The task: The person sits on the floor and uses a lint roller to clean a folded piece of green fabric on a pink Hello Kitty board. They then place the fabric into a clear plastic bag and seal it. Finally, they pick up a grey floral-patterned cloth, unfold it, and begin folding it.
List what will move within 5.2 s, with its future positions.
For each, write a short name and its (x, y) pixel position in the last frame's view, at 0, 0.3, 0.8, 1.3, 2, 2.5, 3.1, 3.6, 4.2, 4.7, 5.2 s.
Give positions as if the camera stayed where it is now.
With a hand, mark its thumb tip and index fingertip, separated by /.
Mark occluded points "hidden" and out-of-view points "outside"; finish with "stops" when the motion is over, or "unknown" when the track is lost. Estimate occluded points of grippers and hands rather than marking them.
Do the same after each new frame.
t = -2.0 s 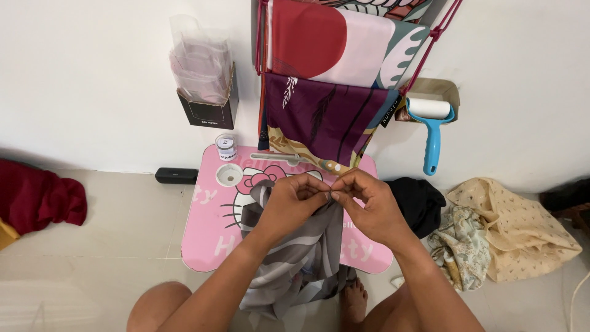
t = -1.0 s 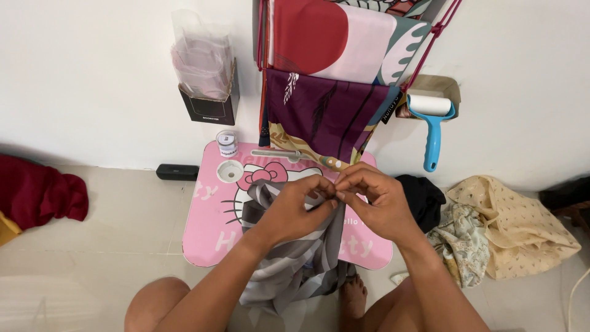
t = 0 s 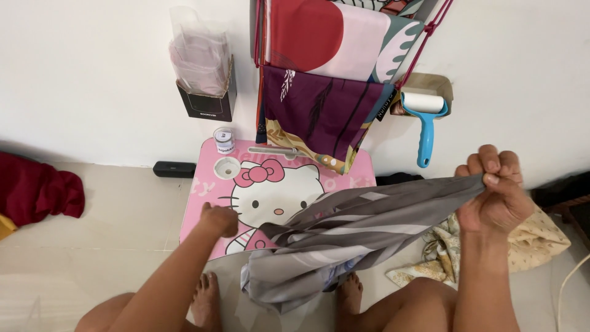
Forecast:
grey floral-patterned cloth: (336, 238) (335, 245) (357, 275) (325, 221) (299, 252) (288, 257) (290, 254) (294, 254) (290, 246) (288, 242) (279, 230)
left hand: (227, 225)/(229, 225) (272, 215)/(265, 207) (292, 242)/(280, 237) (206, 155)/(201, 174) (335, 211)/(328, 189) (329, 192)/(326, 184) (337, 203)/(340, 192) (341, 196)/(343, 188) (331, 170)/(332, 166) (327, 162)/(328, 160) (265, 140)/(264, 140)
right hand: (487, 181)/(504, 180) (457, 198)/(473, 193) (524, 244)/(527, 234) (494, 189)/(507, 184) (348, 180)/(352, 169) (330, 180)/(327, 178) (338, 199)/(346, 192) (341, 195)/(341, 183) (321, 188)/(333, 183) (327, 185)/(326, 182) (309, 221)/(304, 223)

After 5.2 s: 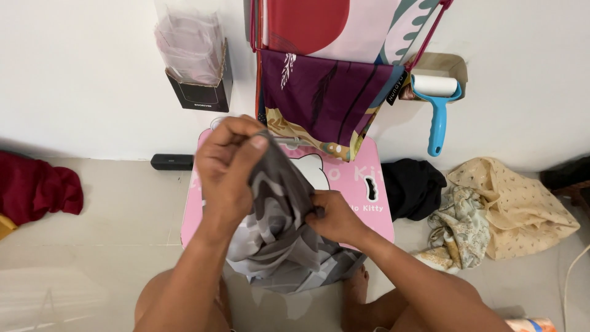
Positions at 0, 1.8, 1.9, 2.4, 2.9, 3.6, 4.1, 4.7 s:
grey floral-patterned cloth: (281, 231) (224, 228) (225, 228) (289, 237) (295, 250) (288, 225) (272, 212) (236, 211)
right hand: (312, 216)/(307, 218) (365, 202)/(360, 205) (366, 207)/(362, 207) (358, 213)/(356, 210) (355, 198)/(346, 201) (322, 220)/(336, 225) (326, 215)/(327, 216) (326, 223)/(333, 224)

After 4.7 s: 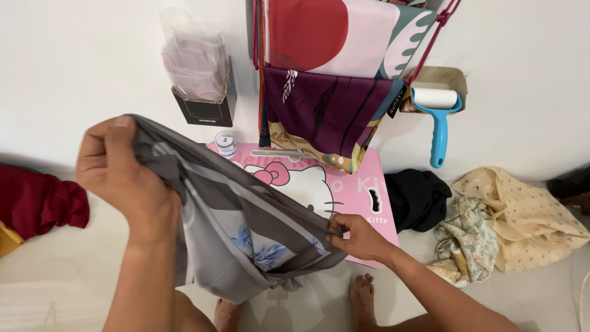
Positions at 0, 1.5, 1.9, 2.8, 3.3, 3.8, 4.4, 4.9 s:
grey floral-patterned cloth: (240, 226) (283, 223) (280, 225) (292, 258) (284, 264) stops
left hand: (125, 125)/(130, 138) (153, 151)/(164, 149) (148, 162)/(164, 160) (300, 200)/(305, 174) (338, 214)/(340, 212) (338, 216)/(341, 215) (313, 196)/(332, 186) (331, 219)/(335, 210)
right hand: (330, 238)/(338, 239) (443, 198)/(449, 193) (452, 195)/(456, 186) (370, 216)/(377, 210) (357, 222)/(357, 205) (355, 213)/(357, 210) (333, 245)/(336, 217) (336, 218)/(333, 219)

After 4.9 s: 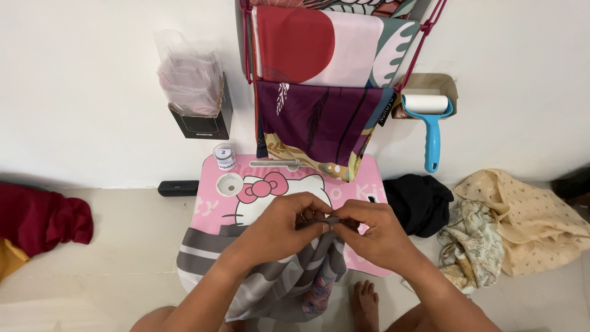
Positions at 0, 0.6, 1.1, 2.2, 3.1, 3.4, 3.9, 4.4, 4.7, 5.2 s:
grey floral-patterned cloth: (281, 277) (280, 274) (276, 277) (296, 286) (300, 266) (299, 269) (301, 282) (304, 276) (307, 274) (312, 269)
left hand: (326, 225)/(331, 217) (286, 209)/(296, 208) (278, 208)/(285, 202) (302, 244)/(311, 237) (303, 206)/(312, 206) (302, 193)/(314, 193) (330, 206)/(332, 194) (330, 230)/(334, 202) (333, 214)/(334, 206) (333, 210)/(335, 204)
right hand: (332, 225)/(329, 225) (354, 221)/(347, 221) (363, 222)/(356, 219) (347, 249)/(340, 245) (329, 235)/(321, 234) (324, 238)/(319, 236) (323, 237)/(316, 239) (332, 246)/(327, 243) (336, 240)/(328, 242) (342, 212)/(340, 203)

